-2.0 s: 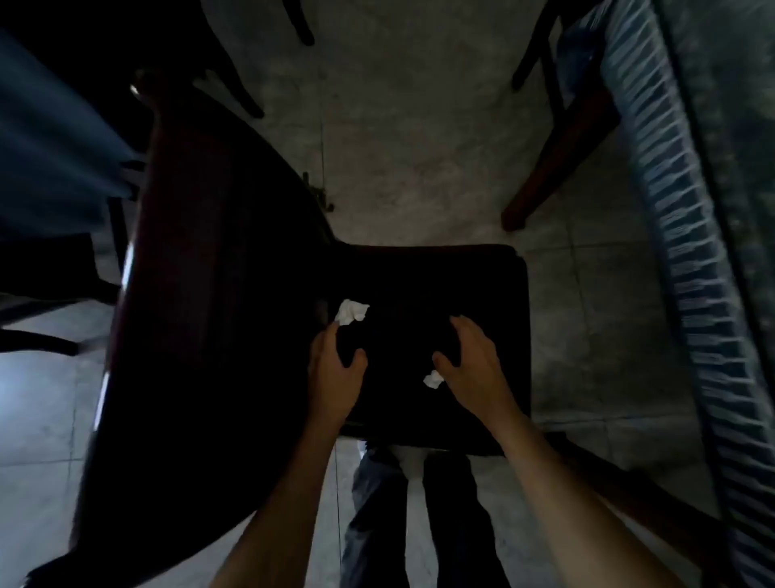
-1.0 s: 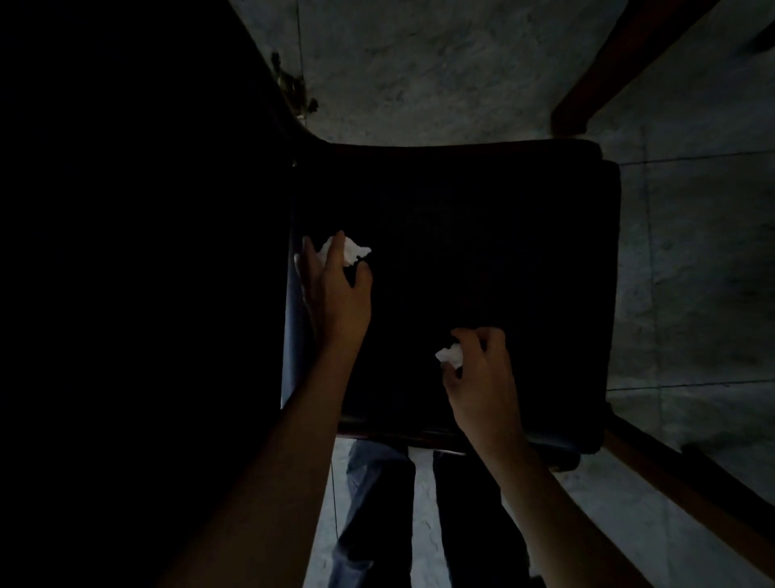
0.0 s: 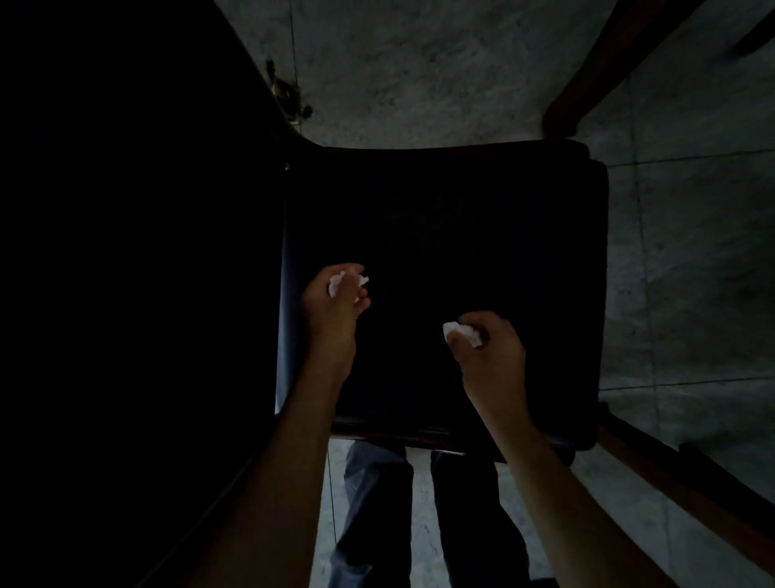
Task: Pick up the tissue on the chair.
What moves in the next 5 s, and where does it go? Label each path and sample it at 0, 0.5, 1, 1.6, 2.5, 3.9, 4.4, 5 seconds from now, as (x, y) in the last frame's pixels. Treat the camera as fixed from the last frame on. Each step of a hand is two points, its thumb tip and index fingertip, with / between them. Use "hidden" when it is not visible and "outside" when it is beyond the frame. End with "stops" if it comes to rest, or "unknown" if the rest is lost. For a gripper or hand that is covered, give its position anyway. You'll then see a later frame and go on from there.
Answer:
crumpled white tissue: (344, 284) (388, 328) (400, 332) (414, 294) hidden hidden hidden hidden
crumpled white tissue: (461, 333) (448, 311) (420, 339) hidden hidden hidden hidden hidden
left hand: (353, 272)/(360, 271) (393, 308)/(388, 275) (416, 301)/(428, 299) (398, 294)/(413, 198) unknown
right hand: (450, 328)/(458, 324) (440, 309)/(456, 298) (421, 333)/(412, 326) (518, 276)/(552, 188) unknown

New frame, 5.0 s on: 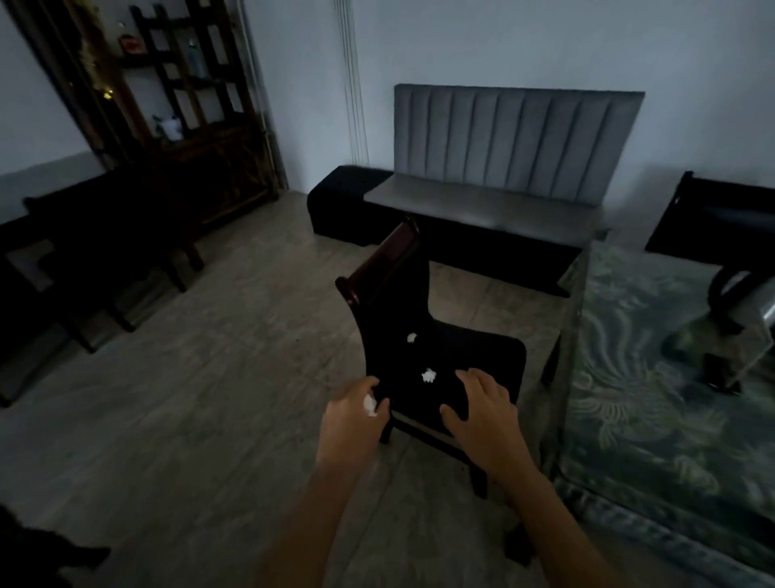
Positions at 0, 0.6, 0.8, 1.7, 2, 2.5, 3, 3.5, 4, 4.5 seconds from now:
crumpled white tissue: (369, 404) (393, 290) (391, 272) (409, 317) (410, 345) (410, 365) (410, 365) (414, 363) (420, 360) (410, 354)
crumpled white tissue: (429, 376) (429, 376) (429, 376) (429, 376) (429, 376) (427, 374) (424, 363) (416, 362) hidden hidden
left hand: (384, 399)/(375, 379) (404, 285)/(398, 278) (401, 271)/(396, 264) (419, 314)/(416, 313) (420, 342)/(418, 341) (408, 351)/(412, 358) (406, 354)/(415, 357) (408, 351)/(419, 357) (420, 351)/(423, 355) (416, 354)/(419, 352)
right hand: (442, 403)/(458, 369) (444, 291)/(460, 276) (432, 275)/(448, 262) (434, 323)/(445, 318) (430, 358)/(439, 352) (425, 374)/(429, 365) (426, 359)/(425, 359) (417, 357)/(416, 358) (420, 360)/(415, 357) (420, 336)/(420, 332)

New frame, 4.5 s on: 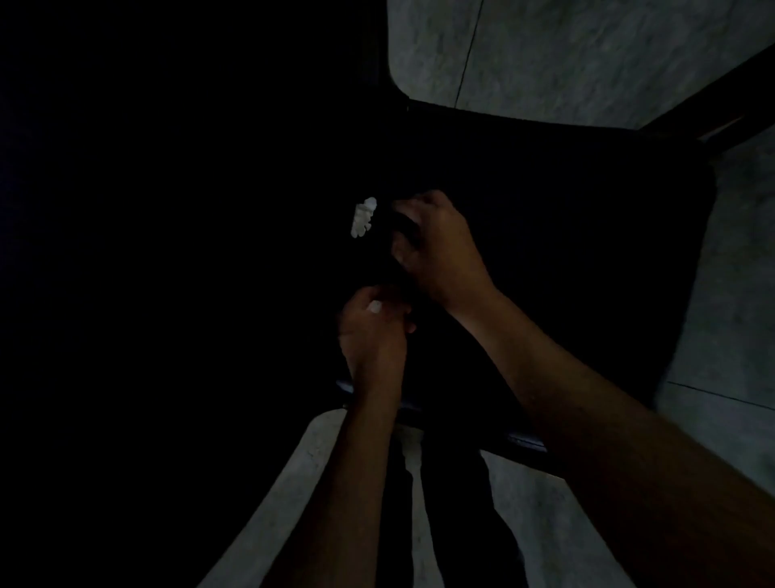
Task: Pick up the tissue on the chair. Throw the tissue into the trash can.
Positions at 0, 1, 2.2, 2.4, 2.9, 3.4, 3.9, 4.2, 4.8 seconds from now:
crumpled white tissue: (375, 307) (394, 334) (424, 273) hidden hidden hidden hidden hidden hidden
crumpled white tissue: (363, 217) (443, 293) hidden hidden hidden hidden hidden hidden hidden
left hand: (393, 295)/(403, 295) (394, 307)/(393, 290) (454, 247)/(418, 54) unknown
right hand: (395, 235)/(390, 208) (446, 290)/(451, 292) (637, 265)/(670, 160) unknown

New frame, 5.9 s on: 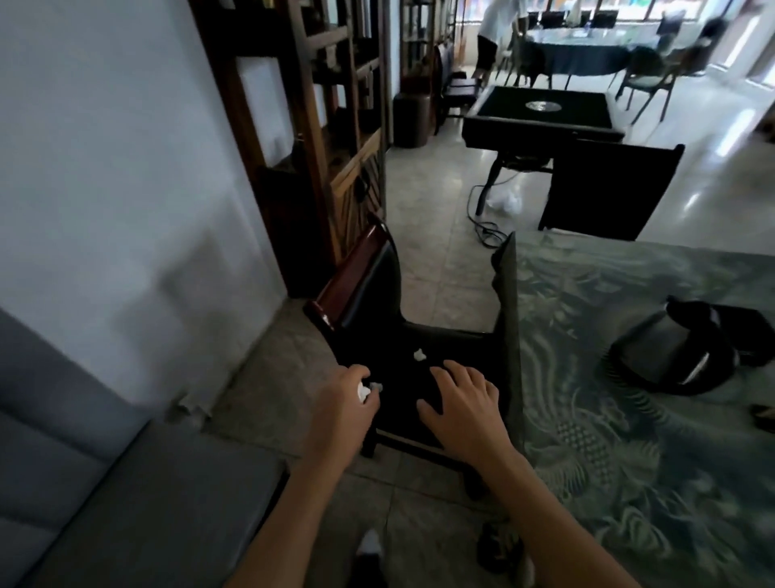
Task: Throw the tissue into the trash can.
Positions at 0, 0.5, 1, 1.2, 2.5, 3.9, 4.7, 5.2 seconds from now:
crumpled white tissue: (363, 392) (386, 296) (403, 313) (400, 340) (403, 361) (374, 398) (397, 375) (404, 327)
crumpled white tissue: (419, 355) (419, 355) (419, 355) (419, 355) (404, 371) hidden hidden hidden
crumpled white tissue: (377, 387) (377, 387) (377, 387) (377, 387) (377, 387) (386, 385) (403, 370) hidden
left hand: (375, 392)/(368, 375) (396, 294)/(390, 285) (412, 311)/(409, 309) (407, 337)/(406, 335) (402, 351)/(404, 352) (381, 397)/(383, 392) (399, 368)/(400, 364) (414, 326)/(414, 324)
right hand: (419, 401)/(434, 367) (430, 298)/(443, 284) (431, 311)/(438, 300) (427, 336)/(431, 326) (407, 364)/(406, 364) (386, 385)/(385, 378) (403, 373)/(399, 373) (422, 330)/(426, 326)

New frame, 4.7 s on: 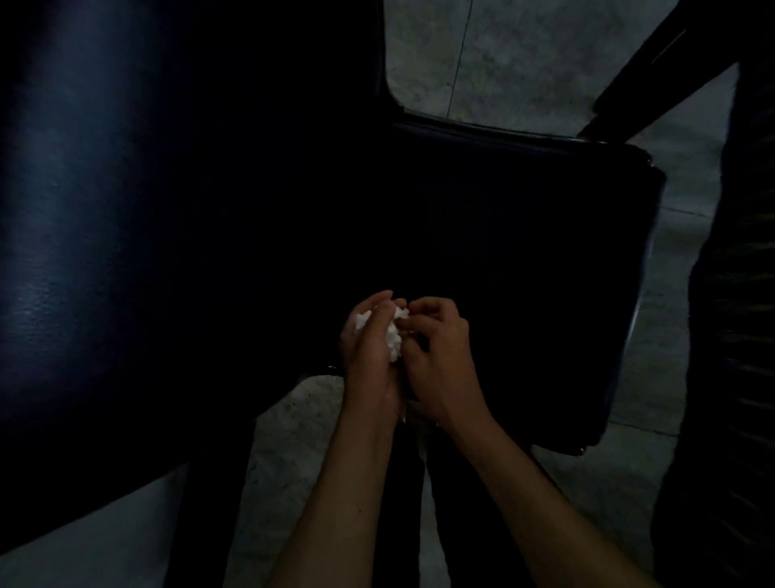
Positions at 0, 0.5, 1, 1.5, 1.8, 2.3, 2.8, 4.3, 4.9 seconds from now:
crumpled white tissue: (386, 331) (401, 263) hidden hidden hidden hidden hidden hidden hidden
left hand: (391, 306)/(392, 295) (444, 255)/(444, 246) unknown
right hand: (403, 331)/(391, 326) (482, 273)/(492, 233) unknown

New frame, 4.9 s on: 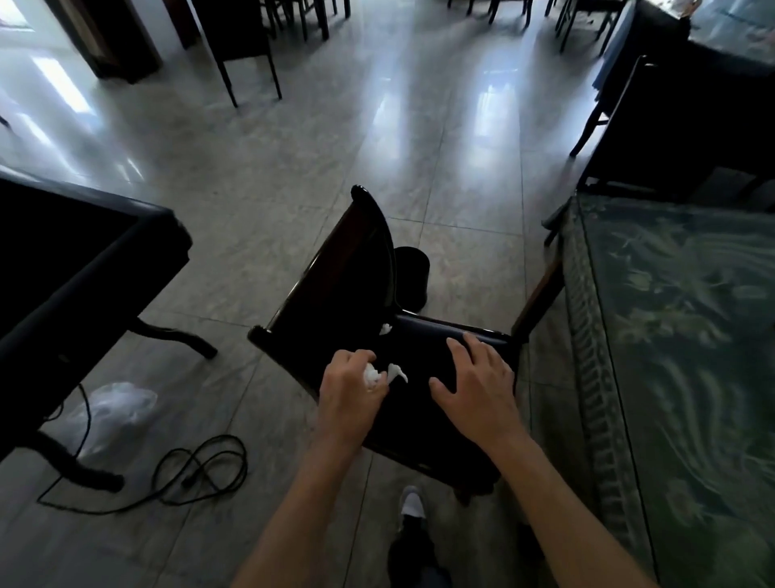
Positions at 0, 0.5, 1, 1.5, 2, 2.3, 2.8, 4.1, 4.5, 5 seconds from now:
crumpled white tissue: (371, 376) (381, 323) (378, 372) (372, 387) (381, 391) (385, 388) (391, 388) (383, 361) (382, 364) (389, 354)
crumpled white tissue: (385, 329) (385, 329) (385, 329) (385, 329) (385, 329) (385, 329) (385, 329) (386, 328) (394, 337) (414, 350)
left hand: (386, 376)/(374, 356) (392, 320)/(385, 310) (387, 369)/(381, 362) (381, 380)/(375, 377) (382, 373)/(385, 379) (388, 374)/(392, 375) (394, 370)/(397, 374) (386, 355)/(389, 361) (386, 356)/(390, 362) (395, 346)/(398, 352)
right hand: (431, 379)/(453, 341) (426, 327)/(443, 305) (400, 374)/(414, 354) (387, 376)/(389, 360) (406, 373)/(405, 371) (396, 377)/(400, 368) (397, 383)/(395, 380) (384, 331)/(384, 321) (395, 338)/(397, 341) (413, 348)/(412, 345)

